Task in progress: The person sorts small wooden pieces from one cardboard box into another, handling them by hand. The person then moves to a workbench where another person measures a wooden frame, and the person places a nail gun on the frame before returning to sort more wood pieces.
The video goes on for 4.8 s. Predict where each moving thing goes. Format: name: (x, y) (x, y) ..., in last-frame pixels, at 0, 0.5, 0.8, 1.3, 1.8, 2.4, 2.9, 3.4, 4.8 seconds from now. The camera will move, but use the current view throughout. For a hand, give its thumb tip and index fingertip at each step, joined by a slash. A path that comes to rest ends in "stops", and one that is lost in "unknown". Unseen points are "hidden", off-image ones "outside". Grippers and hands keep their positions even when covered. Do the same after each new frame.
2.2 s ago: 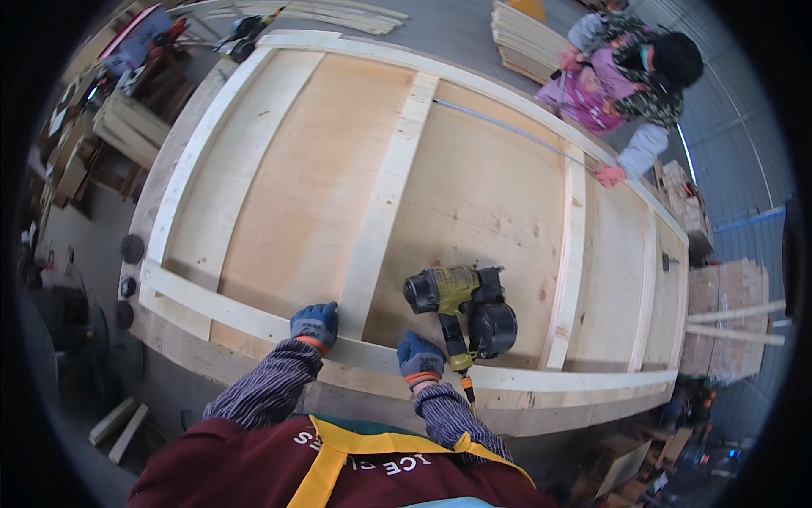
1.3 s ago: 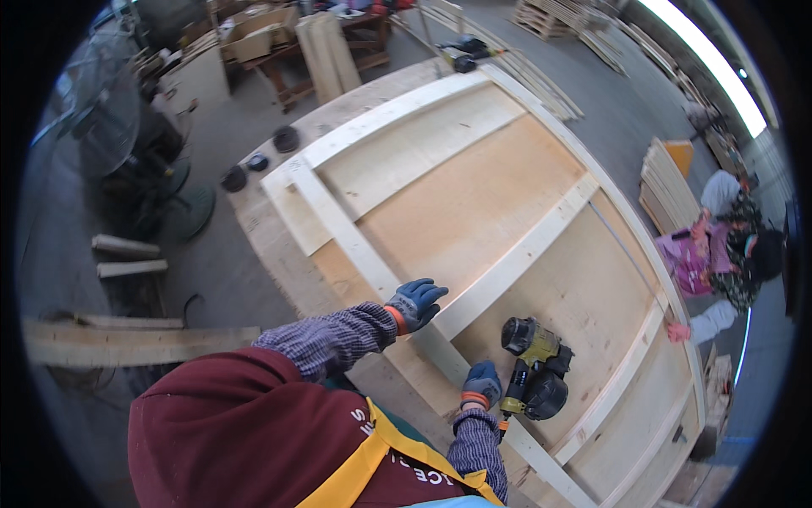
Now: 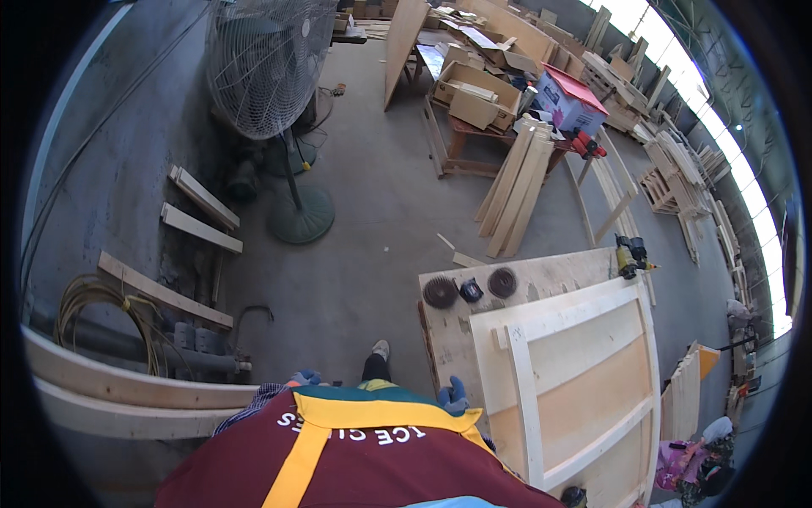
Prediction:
pale rectangular plywood block: hidden (477, 91) (477, 91) (477, 91) (477, 91) (491, 87) (510, 151) (611, 328) hidden
left hand: (315, 378)/(316, 378) (259, 322)/(258, 327) (289, 257)/(286, 263) (366, 170)/(364, 170) (460, 96)/(462, 88) (477, 88)/(482, 86) (504, 120)/(510, 124) (483, 122)/(484, 124) (471, 99)/(475, 98)
right hand: (440, 385)/(449, 374) (412, 244)/(419, 234) (411, 239)/(421, 236) (453, 221)/(460, 222) (497, 227)/(503, 230) (488, 192)/(491, 199) (512, 152)/(513, 160) (576, 262)/(572, 271) (481, 204)/(482, 208)

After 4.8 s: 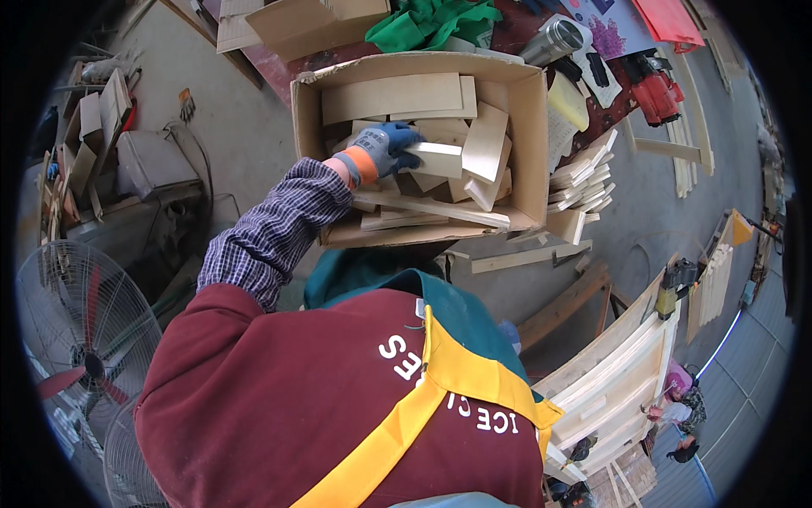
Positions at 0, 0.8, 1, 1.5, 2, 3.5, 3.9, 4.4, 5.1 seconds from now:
thick rectangular wood block: (431, 159) (417, 136) (417, 136) (417, 136) (417, 136) (538, 249) (557, 375) (594, 428) hidden
long plywood slat: (431, 210) (449, 151) (456, 81) (425, 161) stops
long flat wooden board: (391, 97) (391, 97) (391, 97) (391, 97) (391, 97) hidden hidden hidden (411, 93)
left hand: (415, 162)/(421, 142) (371, 136)/(385, 126) (363, 89)/(372, 72) (394, 114)/(389, 80) (423, 121)/(414, 78) (548, 254)/(556, 237) (545, 283)/(544, 280) (532, 282)/(530, 276) (399, 143)/(392, 96)
right hand: (495, 328)/(497, 323) (492, 325)/(494, 319) (490, 326)/(491, 320) (487, 328)/(488, 323) (483, 331)/(484, 326) (567, 336)/(581, 315) (551, 387)/(549, 382) (584, 400)/(579, 398) (525, 308)/(520, 305)

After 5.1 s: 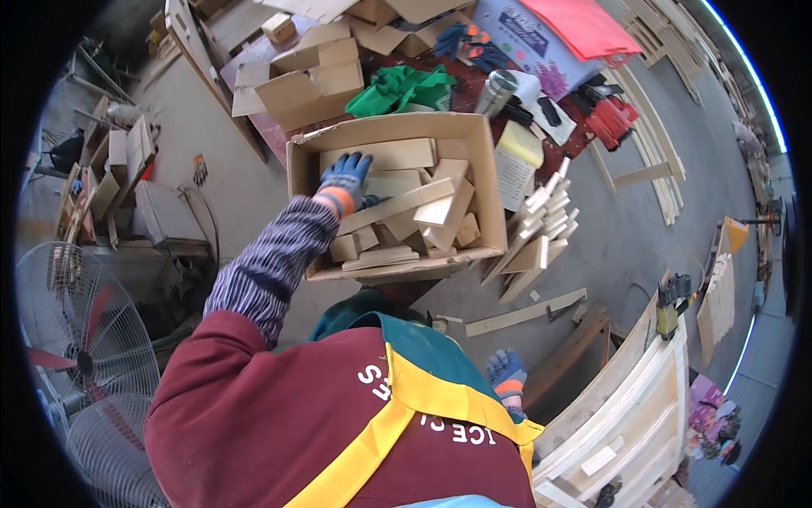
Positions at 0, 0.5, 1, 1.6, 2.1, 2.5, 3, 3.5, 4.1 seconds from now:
long plywood slat: (396, 206) (396, 206) (392, 207) (338, 146) (338, 146) (338, 146) (338, 146) (359, 180) (349, 171)
small plywood block: hidden hidden hidden hidden (369, 205) (355, 197) (327, 156) (290, 145) (275, 171)
long flat wooden board: (383, 155) (397, 175) hidden hidden (396, 202) (382, 187) (369, 152) (324, 156) (324, 156)
square plywood offcut: hidden hidden hidden hidden (436, 201) (476, 211) (458, 183) (442, 177) hidden
left hand: (374, 197)/(367, 157) (394, 185)/(369, 167) (380, 279)/(381, 232) (370, 233)/(362, 203) (359, 216)/(359, 200) (342, 208)/(347, 185) (318, 165)/(316, 148) (285, 157)/(278, 146) (270, 185)/(262, 173)
right hand: (511, 348)/(506, 347) (451, 225)/(472, 211) (472, 226)/(483, 217) (420, 202)/(412, 186) (440, 207)/(438, 182) (471, 215)/(487, 201) (467, 201)/(487, 188) (418, 254)/(400, 218) (406, 192)/(400, 162)

